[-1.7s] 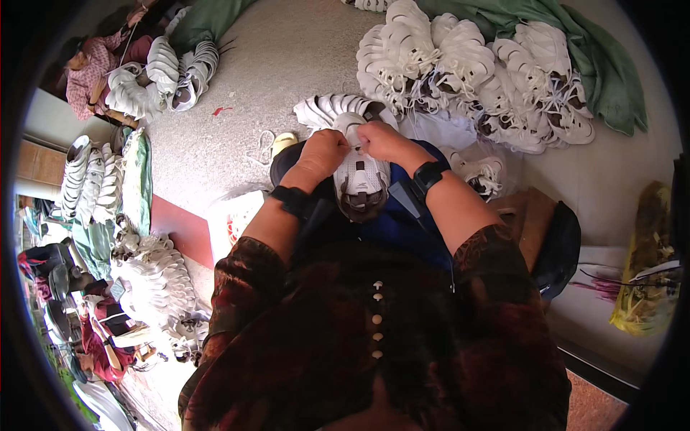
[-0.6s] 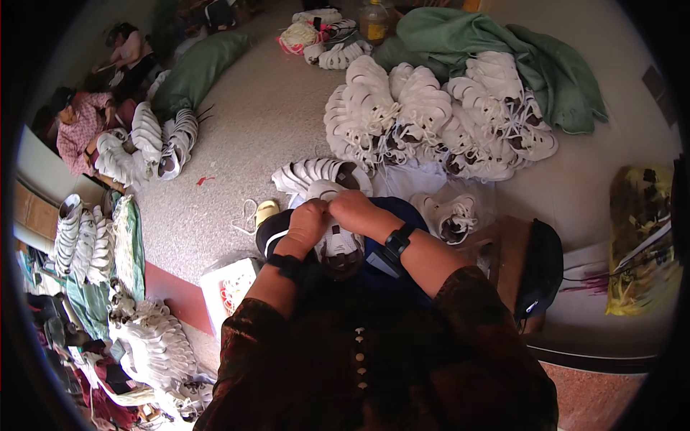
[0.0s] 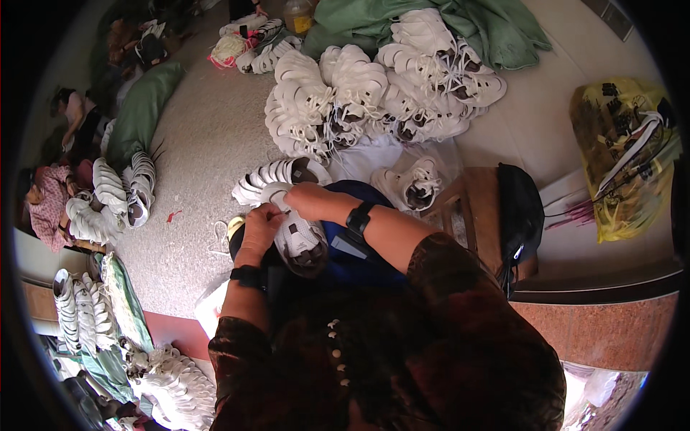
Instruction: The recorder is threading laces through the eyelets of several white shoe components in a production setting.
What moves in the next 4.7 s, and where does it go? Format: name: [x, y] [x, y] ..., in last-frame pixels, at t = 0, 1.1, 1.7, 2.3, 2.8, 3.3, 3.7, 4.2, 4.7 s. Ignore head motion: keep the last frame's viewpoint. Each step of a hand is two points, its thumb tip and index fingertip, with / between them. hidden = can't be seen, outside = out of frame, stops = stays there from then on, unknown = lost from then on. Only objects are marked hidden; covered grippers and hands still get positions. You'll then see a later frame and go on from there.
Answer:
white shoelace: [282, 213] [287, 208] [288, 211] [282, 215] [266, 222] [268, 218] [266, 219] [259, 231] [273, 217]
left hand: [281, 217]/[278, 217] [165, 353]/[167, 360] [264, 242]/[265, 253] [277, 238]/[278, 243] [293, 224]/[294, 215] [291, 219]/[290, 210] [290, 218]/[290, 212] [237, 242]/[235, 235] [257, 231]/[257, 229]
right hand: [298, 207]/[298, 205] [429, 148]/[433, 148] [305, 196]/[313, 197] [296, 201]/[295, 199] [299, 215]/[299, 209] [299, 211]/[300, 208] [298, 213]/[296, 208] [291, 222]/[290, 221] [293, 217]/[294, 214]

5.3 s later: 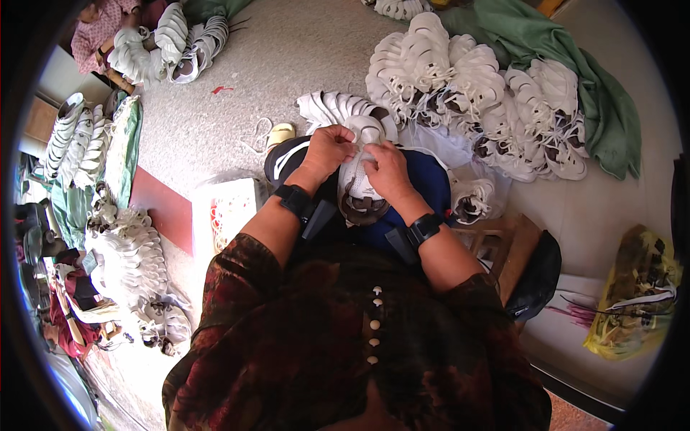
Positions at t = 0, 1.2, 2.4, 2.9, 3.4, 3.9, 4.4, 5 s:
white shoe upper: [360, 172] [365, 171] [368, 172] [368, 184] [365, 180] [366, 182] [378, 177] [370, 176]
white shoelace: [359, 148] [366, 149] [391, 139] [379, 155] [371, 157] [377, 145] [380, 149] [384, 140]
left hand: [356, 145]/[354, 140] [359, 145]/[358, 141] [353, 155]/[349, 152] [374, 171]/[368, 167] [374, 166]/[363, 164] [373, 173]/[369, 170] [370, 179]/[369, 177] [376, 139]/[375, 137]
right hand: [367, 162]/[368, 150] [377, 153]/[372, 146] [430, 133]/[429, 135] [385, 161]/[385, 151] [382, 165]/[377, 161] [377, 167]/[375, 159] [395, 156]/[385, 147] [390, 146]/[388, 138]

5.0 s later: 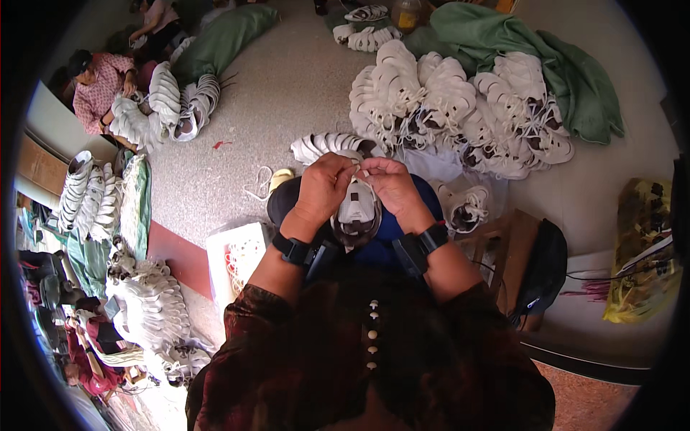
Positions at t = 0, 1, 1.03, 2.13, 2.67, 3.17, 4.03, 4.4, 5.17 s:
white shoe upper: [356, 201] [356, 201] [356, 201] [357, 203] [354, 199] [356, 199] [360, 224] [353, 199] [353, 200]
white shoelace: [359, 169] [355, 179] [354, 179] [396, 148] [424, 113] [418, 104] [329, 289] [352, 194] [360, 196]
left hand: [350, 170]/[349, 168] [351, 177]/[352, 177] [350, 177]/[352, 176] [346, 210]/[353, 204] [333, 180]/[337, 167] [337, 172]/[339, 171] [342, 185]/[337, 178] [338, 183]/[336, 185] [341, 187]/[338, 187]
right hand: [366, 174]/[364, 167] [358, 180]/[356, 187] [358, 181]/[356, 188] [507, 73]/[479, 58] [488, 93]/[446, 90] [367, 108]/[323, 133] [325, 252]/[307, 238] [370, 170]/[371, 170] [374, 178]/[372, 175]

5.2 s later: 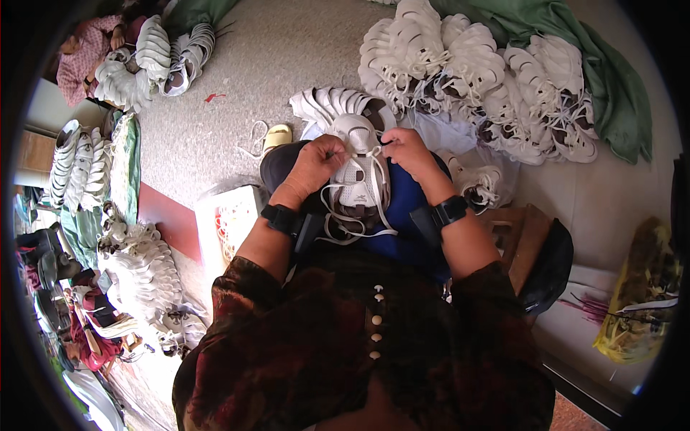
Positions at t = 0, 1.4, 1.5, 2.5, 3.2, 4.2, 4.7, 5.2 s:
white shoelace: [367, 167] [364, 168] [364, 168] [365, 171] [389, 197] [401, 190] [363, 162] [360, 158]
left hand: [346, 156]/[342, 155] [343, 149]/[337, 151] [344, 150]/[337, 152] [342, 188]/[336, 184] [358, 200]/[363, 193] [307, 164]/[319, 180] [181, 213]/[195, 231] [314, 169]/[312, 160]
right hand: [385, 147]/[383, 143] [369, 149]/[375, 158] [371, 150]/[377, 157] [389, 172]/[390, 162] [404, 212]/[409, 208] [466, 218]/[460, 229] [526, 195]/[520, 205] [400, 170]/[394, 155]

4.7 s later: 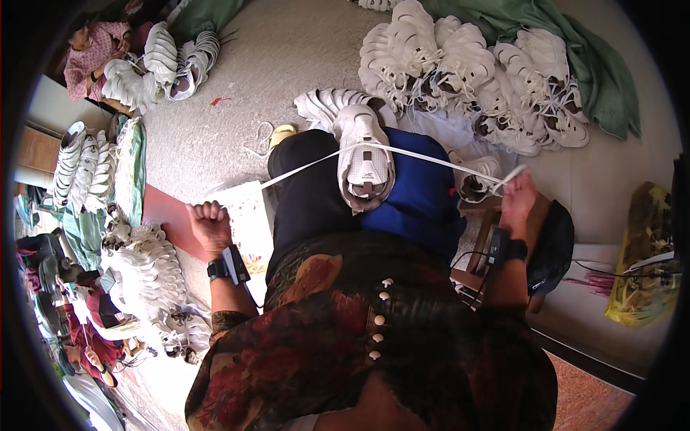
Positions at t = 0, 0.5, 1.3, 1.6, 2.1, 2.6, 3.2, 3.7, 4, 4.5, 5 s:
left hand: [191, 201]/[204, 219] [322, 155]/[319, 147] [338, 156]/[341, 153] [351, 152]/[351, 145] [345, 145]/[341, 153] [341, 145]/[339, 145] [348, 146]/[340, 143] [221, 167]/[221, 164] [154, 221]/[155, 222] [229, 198]/[228, 207] [344, 145]/[344, 149]
right hand: [522, 174]/[517, 184] [401, 155]/[395, 141] [393, 153]/[391, 151] [390, 153]/[385, 149] [389, 153]/[380, 143] [386, 154]/[372, 145] [376, 155]/[370, 145] [496, 136]/[496, 138] [573, 154]/[572, 153] [519, 157]/[524, 158] [382, 138]/[387, 141]

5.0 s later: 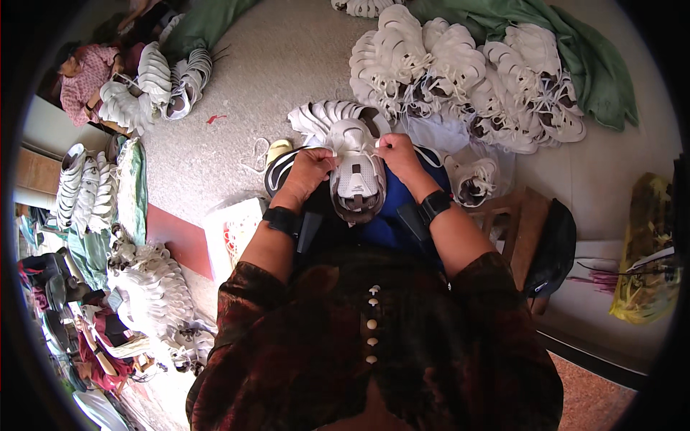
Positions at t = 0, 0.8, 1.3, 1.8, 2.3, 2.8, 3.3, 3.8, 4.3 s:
left hand: [338, 159]/[338, 163] [345, 158]/[343, 162] [370, 160]/[365, 159] [326, 175]/[323, 175] [338, 152]/[336, 147] [342, 155]/[338, 153] [338, 164]/[339, 158] stops
right hand: [376, 150]/[381, 153] [372, 150]/[377, 152] [376, 162]/[375, 158] [372, 160]/[373, 159] [356, 163]/[356, 159] [361, 160]/[354, 156] [353, 167]/[350, 159] stops

